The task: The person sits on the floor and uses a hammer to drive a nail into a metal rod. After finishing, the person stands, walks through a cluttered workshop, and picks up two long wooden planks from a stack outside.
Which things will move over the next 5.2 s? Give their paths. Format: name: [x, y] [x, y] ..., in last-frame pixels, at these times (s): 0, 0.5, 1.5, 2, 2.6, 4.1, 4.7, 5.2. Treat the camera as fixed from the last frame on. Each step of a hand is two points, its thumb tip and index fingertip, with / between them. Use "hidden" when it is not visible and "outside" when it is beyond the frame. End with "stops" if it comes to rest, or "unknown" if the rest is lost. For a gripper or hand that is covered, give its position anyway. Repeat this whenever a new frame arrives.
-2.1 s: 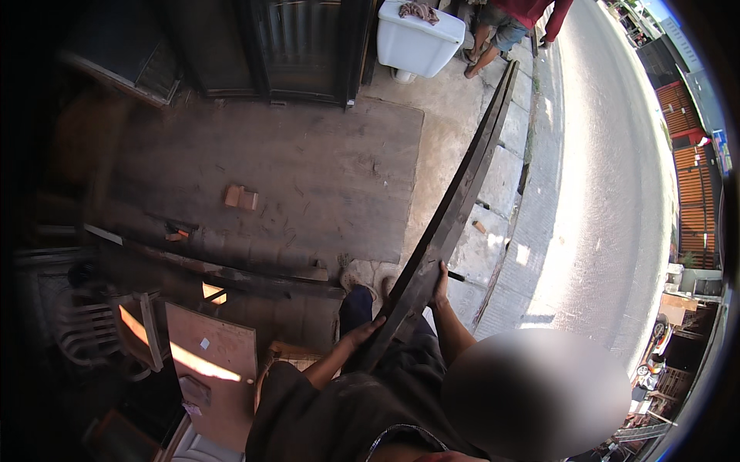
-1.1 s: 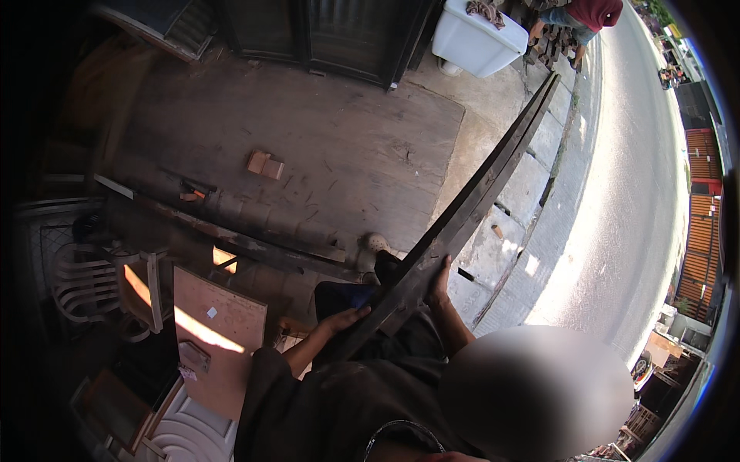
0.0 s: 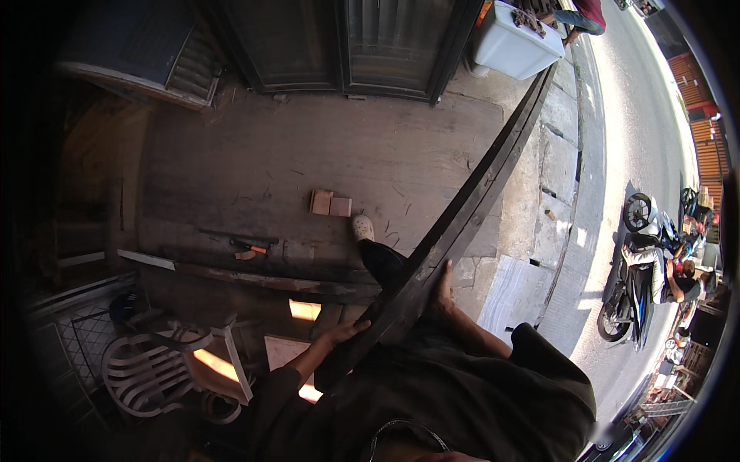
long dark wooden plank: [456, 210] [425, 168] [355, 167] [327, 177] [273, 166] [216, 205] [191, 187] [153, 201]
long dark wooden plank: [472, 219] [442, 179] [365, 175] [335, 189] [283, 184] [268, 260] [222, 237] [194, 244]
left hand: [371, 324]/[374, 327] [309, 287]/[317, 299] [219, 262]/[227, 278] [205, 260]/[214, 272] [166, 244]/[176, 261] [145, 255]/[154, 267] [148, 230]/[158, 245] [123, 233]/[129, 246]
right hand: [453, 262]/[425, 261] [398, 245]/[377, 245] [294, 241]/[283, 242] [273, 246]/[266, 244] [222, 246]/[214, 242] [182, 332]/[184, 327] [118, 301]/[121, 295] [116, 296]/[119, 292]

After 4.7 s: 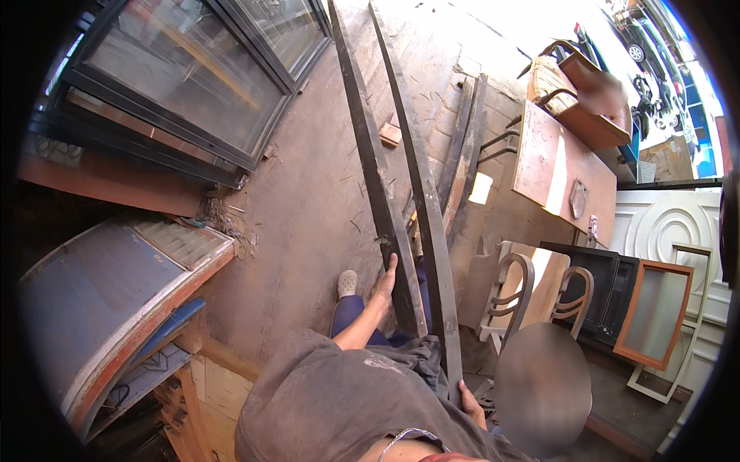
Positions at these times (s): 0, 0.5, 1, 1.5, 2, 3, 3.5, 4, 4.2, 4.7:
long dark wooden plank: [370, 156] [371, 204] [348, 234] [286, 261] [270, 284] [232, 281] [243, 265] [241, 282] [237, 286] [286, 184]
long dark wooden plank: [421, 173] [422, 206] [433, 229] [390, 238] [372, 241] [287, 280] [270, 267] [273, 292] [262, 295] [253, 286]
left hand: [393, 257]/[409, 266] [384, 310]/[400, 316] [358, 362]/[365, 362] [298, 397]/[301, 390] [280, 441]/[277, 435] [229, 408]/[218, 402] [226, 371]/[218, 367] [233, 352]/[226, 348] [230, 356]/[222, 351] [235, 364]/[229, 357]
right hand: [460, 382]/[447, 385] [451, 389]/[439, 392] [458, 384]/[448, 385] [421, 390]/[415, 386] [408, 390]/[405, 386] [296, 363]/[295, 365] [258, 331]/[265, 331] [267, 321]/[276, 323] [253, 331]/[265, 333] [234, 344]/[246, 350]

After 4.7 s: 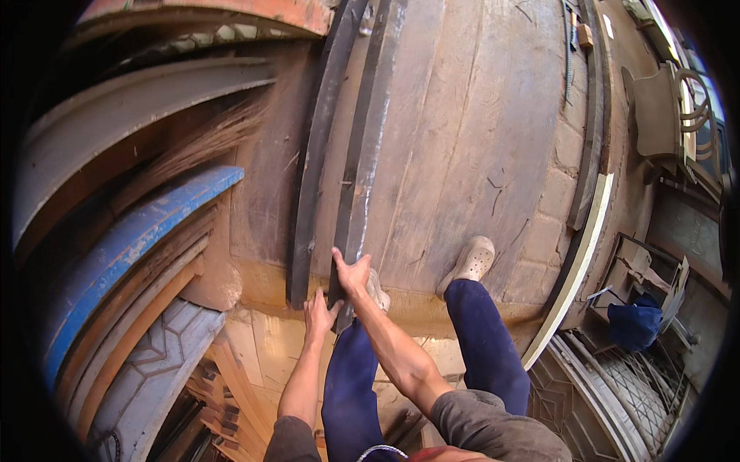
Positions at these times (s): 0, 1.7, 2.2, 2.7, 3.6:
long dark wooden plank: [375, 92] [385, 2] stops

